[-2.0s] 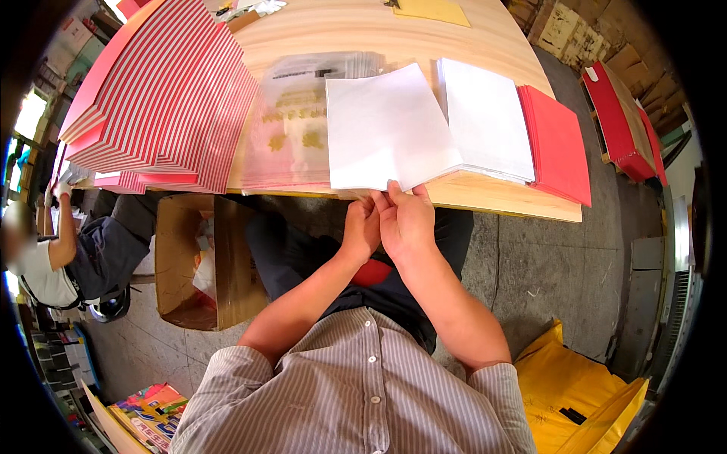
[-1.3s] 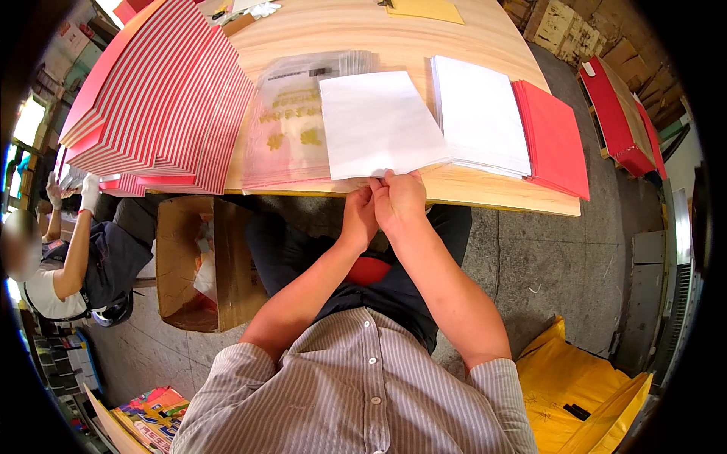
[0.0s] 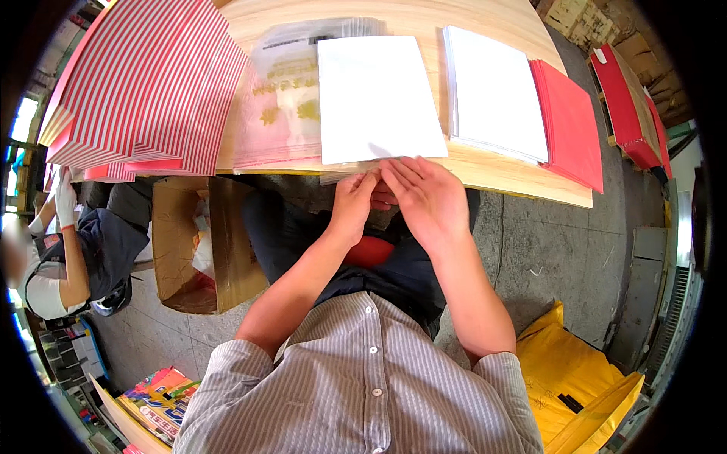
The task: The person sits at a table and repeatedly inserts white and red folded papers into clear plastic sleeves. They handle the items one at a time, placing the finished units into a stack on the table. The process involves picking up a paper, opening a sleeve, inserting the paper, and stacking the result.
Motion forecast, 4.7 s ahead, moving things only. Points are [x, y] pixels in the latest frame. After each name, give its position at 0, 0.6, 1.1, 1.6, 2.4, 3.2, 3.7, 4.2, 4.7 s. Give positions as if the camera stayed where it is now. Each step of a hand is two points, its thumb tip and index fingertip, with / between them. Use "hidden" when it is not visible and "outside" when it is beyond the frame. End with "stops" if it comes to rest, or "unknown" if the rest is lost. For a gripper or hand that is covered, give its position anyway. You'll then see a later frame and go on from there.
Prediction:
white folded paper in clear plastic sleeve: [378, 98] [382, 101] [380, 101] [380, 102] [379, 105] [380, 107] [384, 116] [382, 119] [377, 104]
thin adhesive backing strip: hidden hidden hidden hidden hidden hidden [441, 179] [384, 198] [190, 259]
left hand: [374, 168]/[390, 177] [433, 182]/[440, 173] [440, 174]/[442, 171] [437, 177]/[440, 171] [437, 180]/[441, 173] [439, 177]/[443, 171] [437, 178]/[440, 175] [381, 240]/[381, 239] [185, 255]/[190, 257]
right hand: [423, 157]/[404, 150] [447, 199]/[436, 199] [451, 237]/[442, 235] [452, 234]/[443, 233] [453, 234]/[445, 233] [464, 226]/[456, 222] [463, 189]/[458, 164] [462, 190]/[451, 167] [466, 187]/[467, 164]

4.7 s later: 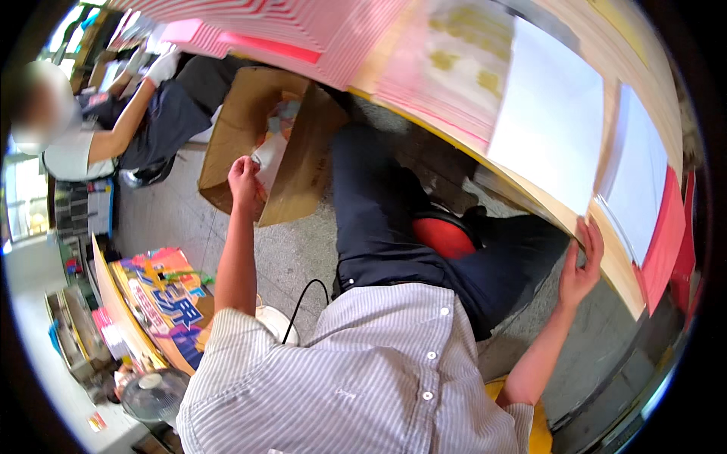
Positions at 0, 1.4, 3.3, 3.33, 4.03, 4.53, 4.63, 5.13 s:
white folded paper in clear plastic sleeve: [549, 116] [557, 116] [554, 124] [554, 124] [557, 125] [558, 123] [561, 120] [569, 117]
left hand: [251, 156]/[256, 160] [445, 194]/[467, 155] [480, 138]/[483, 126] [479, 136]/[483, 125] [491, 190]/[517, 156] [480, 156]/[498, 144] [480, 149]/[498, 143] [485, 140]/[502, 119]
right hand: [577, 243]/[590, 225] [556, 231]/[583, 204] [575, 198]/[577, 202] [575, 198]/[577, 202] [556, 229]/[568, 199] [513, 235]/[515, 220] [519, 215]/[508, 201] [563, 170]/[552, 161]

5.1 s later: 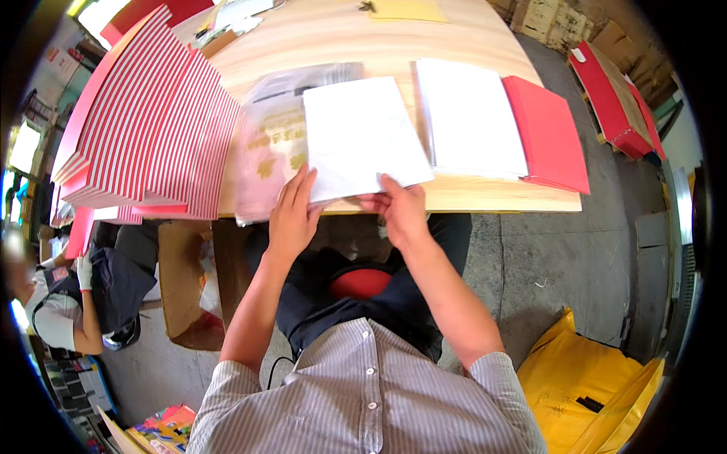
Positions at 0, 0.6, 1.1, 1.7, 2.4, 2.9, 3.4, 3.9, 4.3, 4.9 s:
white folded paper in clear plastic sleeve: [362, 135] [412, 80] [473, 113] [471, 117] [523, 100] [475, 115] stops
clear plastic sleeve with gold print: hidden [300, 128] [300, 128] [300, 128] [300, 128] [300, 128] [295, 137] [297, 140] [299, 141] [310, 147]
left hand: [313, 198]/[314, 177] [315, 199]/[316, 188] [314, 200]/[316, 188] [316, 201]/[317, 188] [315, 203]/[316, 189] [313, 202]/[316, 190] [328, 202]/[328, 194] [327, 197]/[328, 192] [337, 200]/[331, 198] [345, 203]/[344, 196]
right hand: [383, 174]/[376, 174] [454, 135]/[444, 137] [499, 152]/[491, 153] [506, 164]/[501, 169] [558, 162]/[553, 158] [510, 162]/[505, 169] [448, 190]/[445, 196] [367, 191]/[361, 169] [380, 182]/[378, 170] [375, 189]/[377, 192]

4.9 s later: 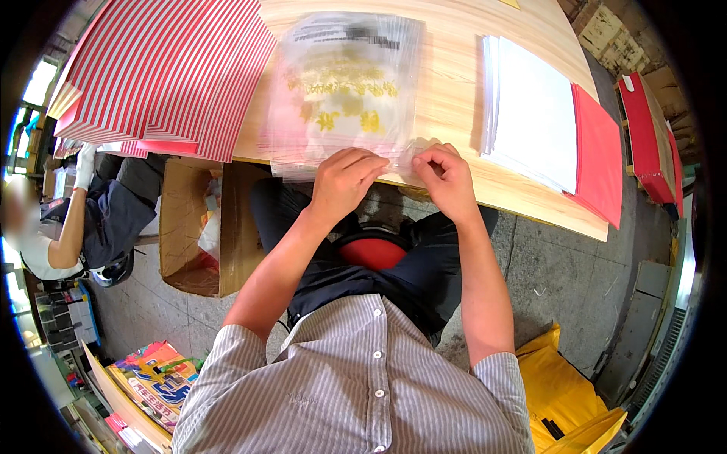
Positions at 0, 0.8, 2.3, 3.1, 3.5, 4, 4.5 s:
clear plastic sleeve with gold print: [353, 99] [359, 117] [370, 84] [353, 84] stops
left hand: [381, 170]/[381, 162] [411, 210]/[422, 198] [329, 122]/[322, 93] [92, 77]/[92, 42] [77, 96]/[78, 52] [74, 89]/[84, 56] unknown
right hand: [416, 162]/[417, 165] [452, 133]/[435, 148] [445, 143]/[465, 117] [435, 144]/[436, 128] stops

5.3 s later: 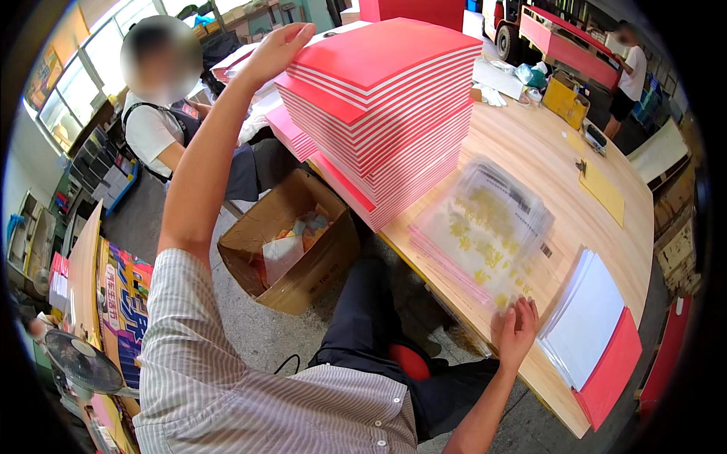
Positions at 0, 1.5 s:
left hand: [314, 29]/[315, 31] [352, 86]/[366, 71]

